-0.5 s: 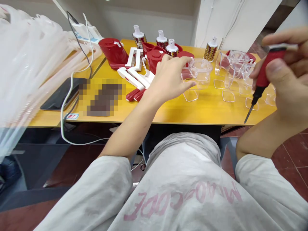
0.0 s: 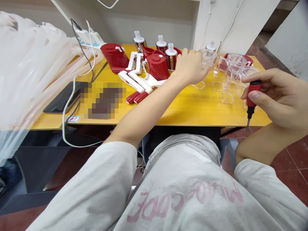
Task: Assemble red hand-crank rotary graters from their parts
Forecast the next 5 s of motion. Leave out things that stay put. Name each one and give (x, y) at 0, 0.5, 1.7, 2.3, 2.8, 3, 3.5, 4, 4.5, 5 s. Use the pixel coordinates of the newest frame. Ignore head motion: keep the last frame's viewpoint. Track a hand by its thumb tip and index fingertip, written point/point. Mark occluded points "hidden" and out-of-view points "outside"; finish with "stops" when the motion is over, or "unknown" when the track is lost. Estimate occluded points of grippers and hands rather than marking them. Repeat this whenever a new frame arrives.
red and black screwdriver: (252, 103) (239, 100) (203, 88) (207, 81) stops
clear plastic grater housing: (206, 62) (212, 53) (227, 53) stops
white crank handle with red grip: (142, 83) (142, 83) (142, 83) (142, 83) (142, 83) (144, 82) (155, 88) (157, 86) (162, 65) (181, 94)
white crank handle with red grip: (133, 83) (133, 83) (133, 83) (133, 83) (135, 87) (136, 89) (138, 93) (131, 85) stops
left hand: (211, 70)/(207, 62) (210, 59)/(209, 43) (179, 68)/(180, 52) (138, 73)/(129, 74) (148, 78)/(135, 76) (148, 77)/(133, 80) (153, 84)/(138, 83) (147, 79)/(139, 77) (152, 65)/(148, 57) (173, 102)/(167, 88)
right hand: (245, 96)/(240, 82) (231, 98)/(227, 84) (197, 98)/(193, 101) (202, 89)/(198, 88) (177, 90)/(172, 91) (173, 94)/(168, 95) (158, 99)/(164, 99) (165, 93)/(168, 96) (178, 72)/(182, 76) (185, 61)/(184, 77)

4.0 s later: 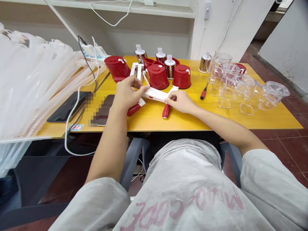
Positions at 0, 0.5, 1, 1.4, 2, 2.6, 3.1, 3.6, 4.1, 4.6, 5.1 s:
white crank handle with red grip: (158, 95) (163, 80) (181, 102) (184, 113) (182, 112) (178, 103) (175, 103) (174, 104) stops
flat white crank cover: (174, 90) (174, 90) (174, 90) (174, 95) (177, 78) (180, 83) (181, 96) (175, 100) (176, 97) (175, 99) (175, 100)
left hand: (148, 88)/(141, 86) (153, 76)/(149, 68) (173, 109)/(167, 96) (177, 122)/(175, 105) (177, 120)/(176, 106) (175, 110)/(169, 92) (174, 111)/(168, 91) (173, 110)/(167, 93) (173, 110)/(167, 94) (171, 108)/(166, 94) (171, 107)/(166, 95)
right hand: (165, 100)/(168, 103) (177, 81)/(180, 84) (183, 71)/(183, 85) (177, 99)/(169, 94) (179, 84)/(180, 82) (182, 89)/(183, 81) (182, 102)/(181, 95) (181, 102)/(181, 98) (181, 98)/(183, 95) (179, 101)/(182, 100) (179, 104)/(179, 100)

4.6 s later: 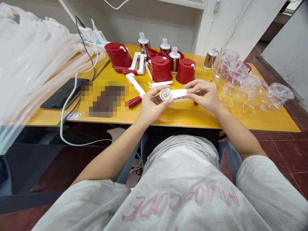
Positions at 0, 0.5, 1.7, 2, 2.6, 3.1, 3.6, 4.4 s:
left hand: (175, 103)/(170, 89) (175, 102)/(169, 89) (175, 104)/(170, 87) (175, 103)/(170, 90) (175, 102)/(170, 91) (174, 102)/(170, 90) (175, 103)/(170, 90) (180, 108)/(171, 95)
right hand: (184, 96)/(186, 95) (183, 99)/(183, 95) (183, 101)/(178, 95) (183, 101)/(178, 95) (183, 101)/(178, 96) (182, 102)/(177, 96) (182, 103)/(177, 98) (180, 104)/(179, 100)

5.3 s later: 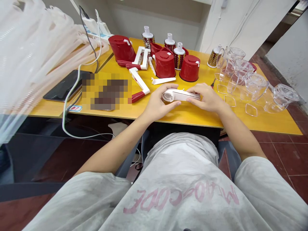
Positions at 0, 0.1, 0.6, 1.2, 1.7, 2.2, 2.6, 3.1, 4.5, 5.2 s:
flat white crank cover: (183, 94) (182, 94) (181, 98) (179, 97) (180, 94) (182, 93) (183, 97) (183, 97) (186, 99) (183, 101)
left hand: (183, 104)/(177, 88) (183, 103)/(176, 91) (178, 103)/(178, 98) (177, 102)/(176, 99) (178, 97)/(175, 93) (180, 98)/(176, 92) (179, 103)/(178, 97) (179, 103)/(177, 100) (186, 106)/(183, 99) (180, 105)/(176, 105)
right hand: (185, 101)/(183, 95) (184, 102)/(183, 96) (183, 100)/(180, 97) (181, 99)/(179, 97) (183, 95)/(182, 83) (184, 97)/(181, 75) (180, 101)/(179, 89) (181, 104)/(180, 94) (187, 102)/(186, 99) (182, 105)/(184, 103)

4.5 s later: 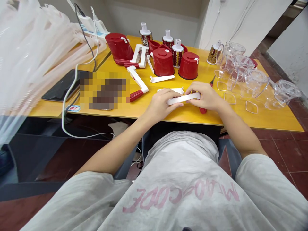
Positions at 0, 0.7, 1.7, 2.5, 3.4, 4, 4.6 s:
white crank handle with red grip: (184, 98) (182, 101) (181, 100) (181, 97) (178, 94) (178, 95) (176, 97)
flat white crank cover: (185, 97) (182, 99) (182, 99) (182, 96) (181, 92) (179, 96) (177, 97)
left hand: (185, 104)/(182, 97) (180, 104)/(175, 103) (178, 102)/(174, 103) (180, 102)/(176, 99) (180, 98)/(174, 89) (177, 98)/(177, 95) (178, 100)/(176, 97)
right hand: (186, 101)/(185, 97) (182, 103)/(183, 101) (179, 102)/(184, 99) (184, 101)/(183, 95) (182, 100)/(179, 90) (181, 96)/(178, 94) (183, 96)/(178, 96)

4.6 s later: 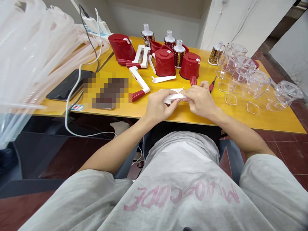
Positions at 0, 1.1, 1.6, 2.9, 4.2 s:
white crank handle with red grip: (177, 97) (177, 97) (179, 91) (181, 100) (221, 101)
flat white crank cover: (178, 98) (178, 97) (180, 93) (182, 99) (222, 102)
left hand: (179, 100)/(177, 97) (178, 99)/(176, 96) (182, 95)/(175, 92) (182, 103)/(178, 100) (178, 95)/(175, 91)
right hand: (184, 96)/(179, 96) (182, 96)/(181, 97) (179, 96)/(180, 84) (184, 102)/(190, 104) (222, 108)/(224, 103)

